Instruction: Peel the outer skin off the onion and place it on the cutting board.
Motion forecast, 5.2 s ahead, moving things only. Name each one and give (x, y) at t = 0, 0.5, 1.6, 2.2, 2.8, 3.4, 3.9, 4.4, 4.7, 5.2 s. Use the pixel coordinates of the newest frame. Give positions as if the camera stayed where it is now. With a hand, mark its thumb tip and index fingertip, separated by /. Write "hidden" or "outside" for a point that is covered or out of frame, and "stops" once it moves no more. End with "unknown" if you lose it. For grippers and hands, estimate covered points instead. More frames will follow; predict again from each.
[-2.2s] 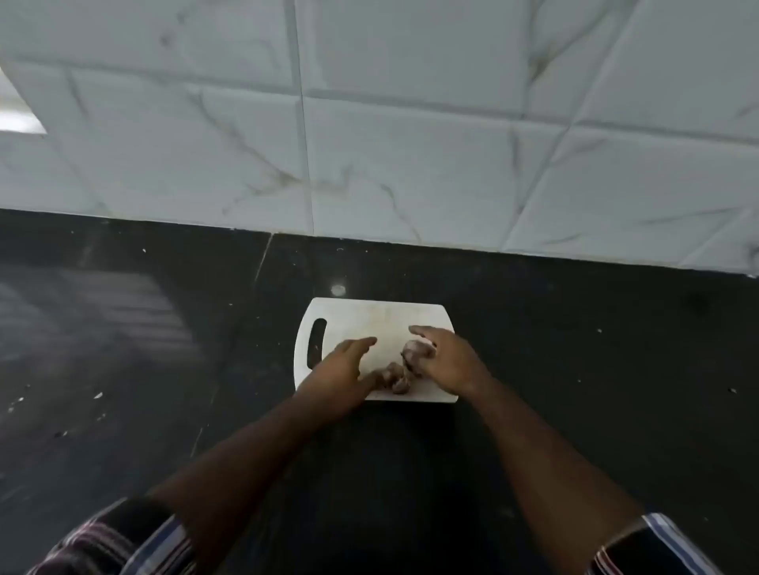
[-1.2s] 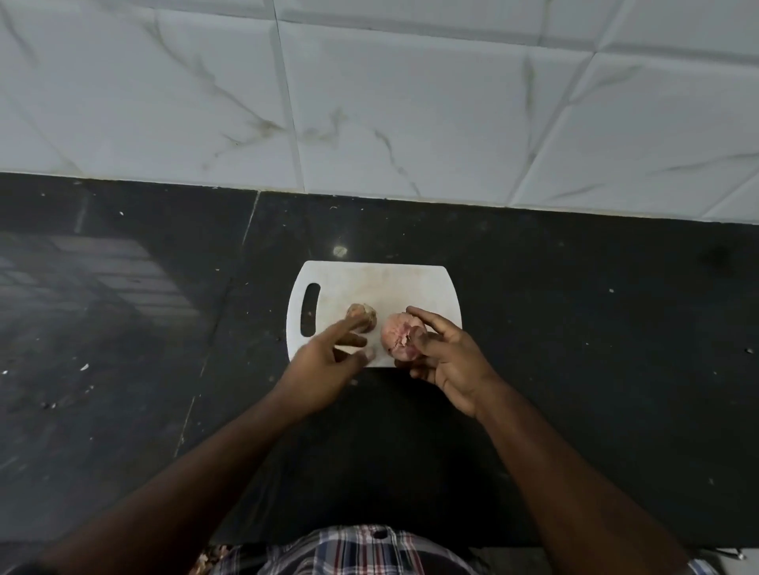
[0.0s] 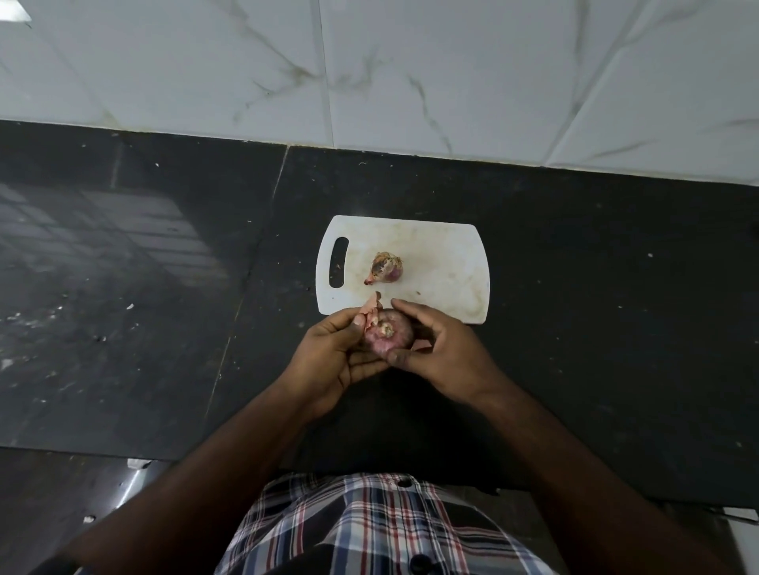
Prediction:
large red onion: (387, 332) (414, 323) (397, 325) (396, 329) (393, 332) (397, 334) (390, 332) (391, 331) (382, 323) (393, 333)
left hand: (361, 322)/(383, 314) (377, 351)/(385, 321) (410, 350)/(398, 308) (403, 354)/(399, 313) (401, 360)/(397, 314) (408, 361)/(403, 317) (395, 357)/(392, 316) (396, 356)/(391, 317) (373, 335)/(383, 311) (380, 331)/(386, 313)
right hand: (384, 356)/(391, 299) (415, 346)/(420, 298) (416, 326)/(418, 301) (446, 318)/(431, 303) (420, 323)/(416, 320) (425, 325)/(425, 327) (431, 325)/(427, 323) (424, 338)/(423, 330) (437, 351)/(435, 346) (396, 342)/(401, 311)

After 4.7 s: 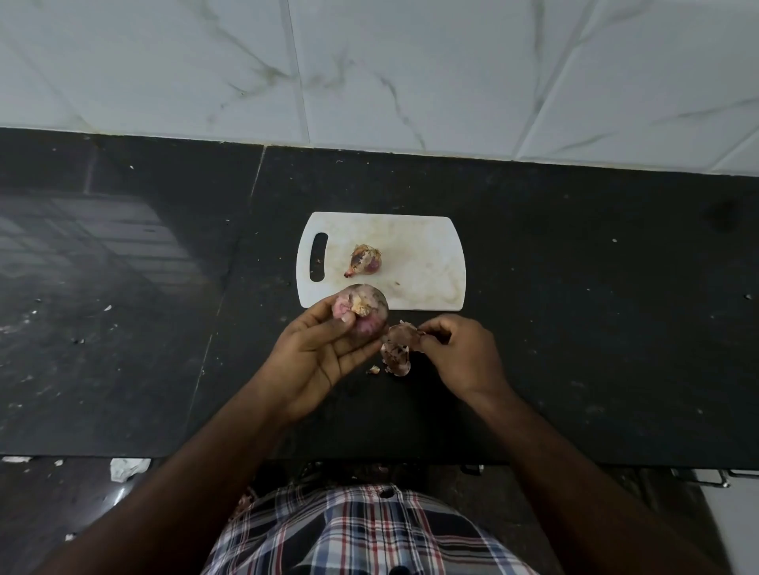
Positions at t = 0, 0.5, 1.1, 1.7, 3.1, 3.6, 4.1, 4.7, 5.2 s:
large red onion: (361, 309) (372, 318) (358, 309) (376, 327) (374, 339) (420, 319) (379, 323) (365, 322) (357, 321)
left hand: (352, 320)/(362, 298) (359, 316)/(365, 301) (343, 307)/(357, 297) (356, 322)/(371, 301) (342, 329)/(354, 324) (327, 336)/(340, 328) (383, 333)/(386, 305) (363, 329)/(368, 298) (349, 327)/(365, 295)
right hand: (416, 335)/(414, 331) (374, 326)/(378, 297) (396, 340)/(391, 341) (364, 343)/(372, 287) (374, 361)/(379, 309) (430, 321)/(430, 298) (394, 323)/(391, 308) (391, 314)/(383, 306) (410, 307)/(394, 289)

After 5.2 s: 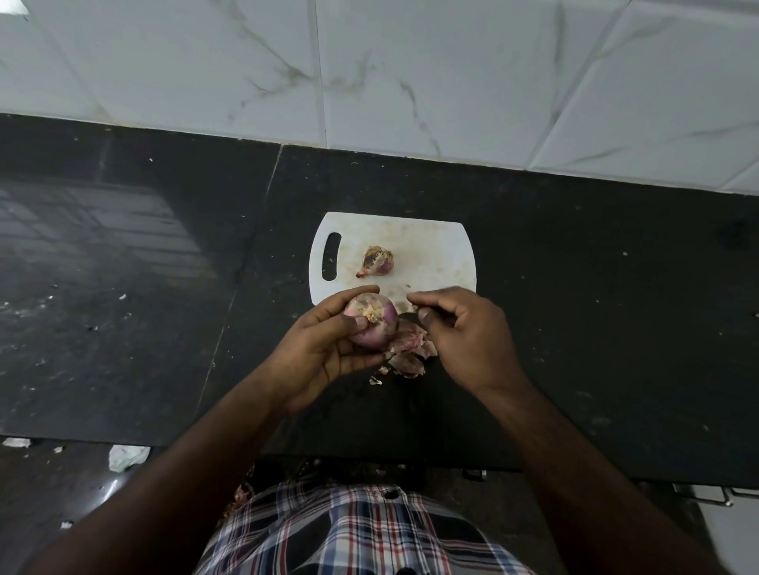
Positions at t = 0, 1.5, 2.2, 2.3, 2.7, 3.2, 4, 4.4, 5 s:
thin piece of onion skin: hidden hidden hidden (407, 297) (398, 300) (414, 396) stops
left hand: (364, 326)/(380, 295) (371, 336)/(371, 298) (375, 326)/(374, 285) (373, 324)/(372, 284) (367, 326)/(371, 286) (362, 329)/(370, 286) (370, 342)/(379, 297) (373, 331)/(373, 282) (373, 333)/(375, 282)
right hand: (423, 309)/(408, 291) (374, 318)/(377, 284) (396, 300)/(386, 284) (404, 295)/(391, 284) (403, 296)/(401, 283) (395, 308)/(392, 277) (387, 312)/(381, 294) (391, 305)/(389, 285) (400, 305)/(396, 288)

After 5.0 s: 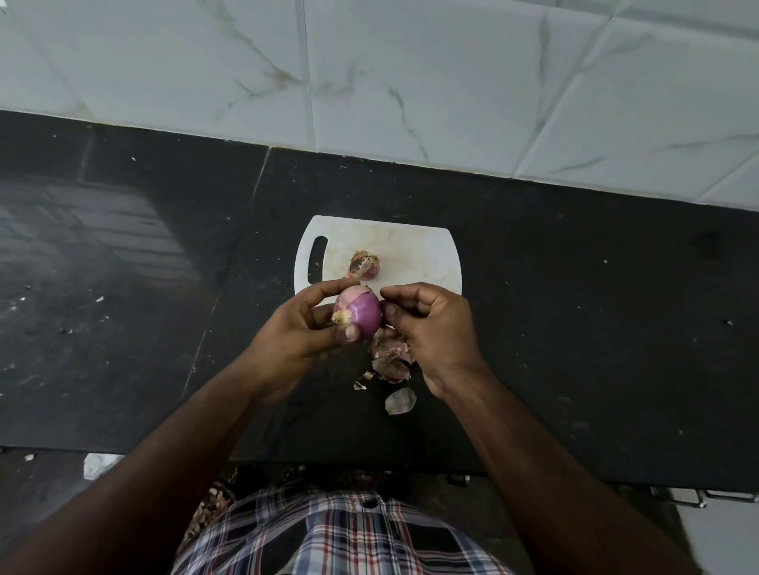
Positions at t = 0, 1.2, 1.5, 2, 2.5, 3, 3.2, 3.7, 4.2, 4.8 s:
large red onion: (358, 311) (362, 323) (364, 324) (363, 332) (370, 333) (361, 320) (361, 322) (365, 327) stops
left hand: (357, 338)/(359, 287) (357, 328)/(361, 299) (369, 351)/(363, 293) (363, 342)/(370, 304) (367, 336)/(373, 310) (367, 323)/(366, 298) (363, 323)/(366, 301) (361, 318)/(372, 303) (362, 319)/(370, 310) (359, 316)/(375, 304)
right hand: (384, 310)/(381, 293) (369, 323)/(366, 289) (385, 307)/(374, 296) (371, 316)/(369, 305) (382, 308)/(376, 305) (381, 312)/(374, 299) (387, 313)/(376, 298) (385, 311)/(377, 287) (372, 315)/(371, 292) (381, 314)/(377, 301)

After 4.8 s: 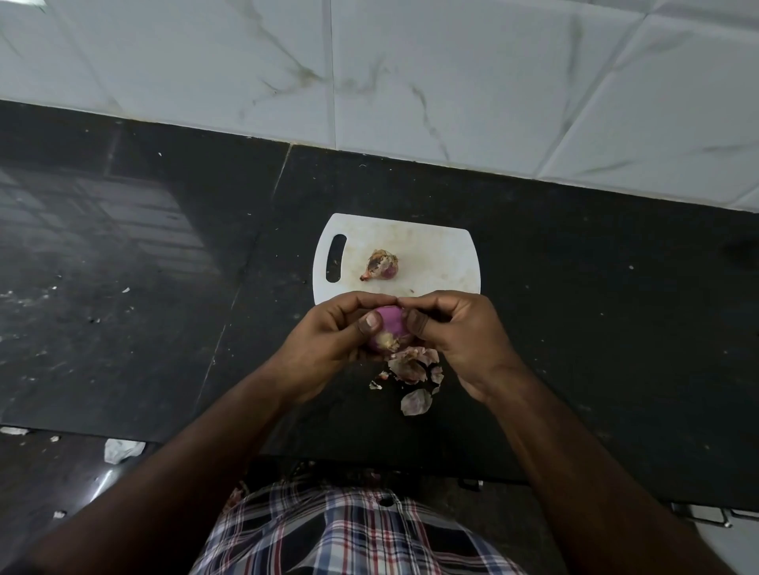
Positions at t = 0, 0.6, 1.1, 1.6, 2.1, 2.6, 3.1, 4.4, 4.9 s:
large red onion: (390, 327) (372, 327) (385, 332) (392, 339) (389, 338) (385, 342) (391, 345) stops
left hand: (379, 316)/(395, 304) (396, 356)/(389, 293) (399, 364)/(394, 280) (398, 369)/(400, 280) (400, 368)/(396, 282) (397, 375)/(401, 288) (399, 379)/(407, 288) stops
right hand: (401, 315)/(397, 301) (381, 321)/(381, 304) (391, 318)/(391, 315) (398, 317)/(394, 322) (403, 324)/(397, 318) (390, 338)/(386, 329) (397, 322)/(395, 326) (403, 332)/(399, 331) (400, 325)/(395, 329)

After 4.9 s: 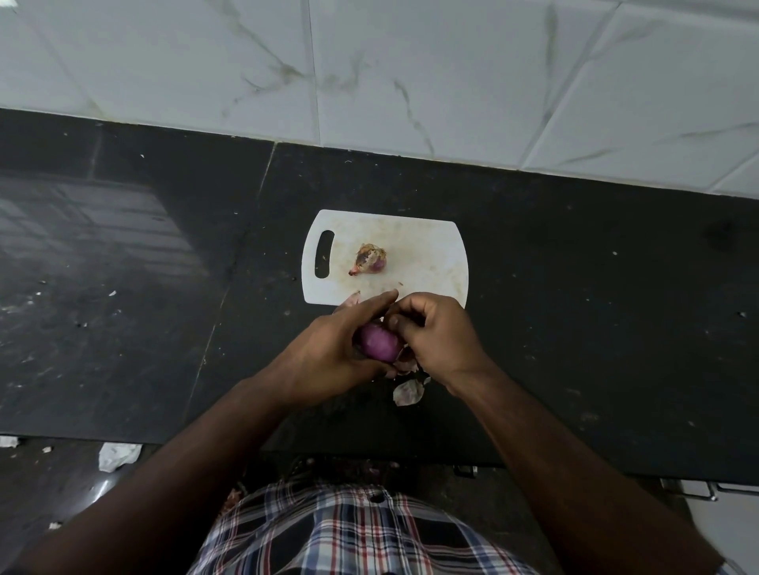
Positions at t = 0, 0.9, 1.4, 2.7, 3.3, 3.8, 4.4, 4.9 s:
large red onion: (378, 340) (375, 334) (370, 327) (357, 307) stops
left hand: (392, 369)/(394, 284) (389, 363)/(389, 282) (382, 354)/(383, 277) (366, 297)/(374, 289) (350, 285)/(370, 293) (349, 288)/(364, 291) (357, 293)/(364, 289) (358, 293)/(368, 285)
right hand: (389, 316)/(384, 319) (389, 321)/(386, 323) (387, 321)/(384, 314) (382, 306)/(375, 292) (383, 299)/(387, 283) (381, 293)/(376, 280) (372, 303)/(378, 310) (377, 304)/(372, 292)

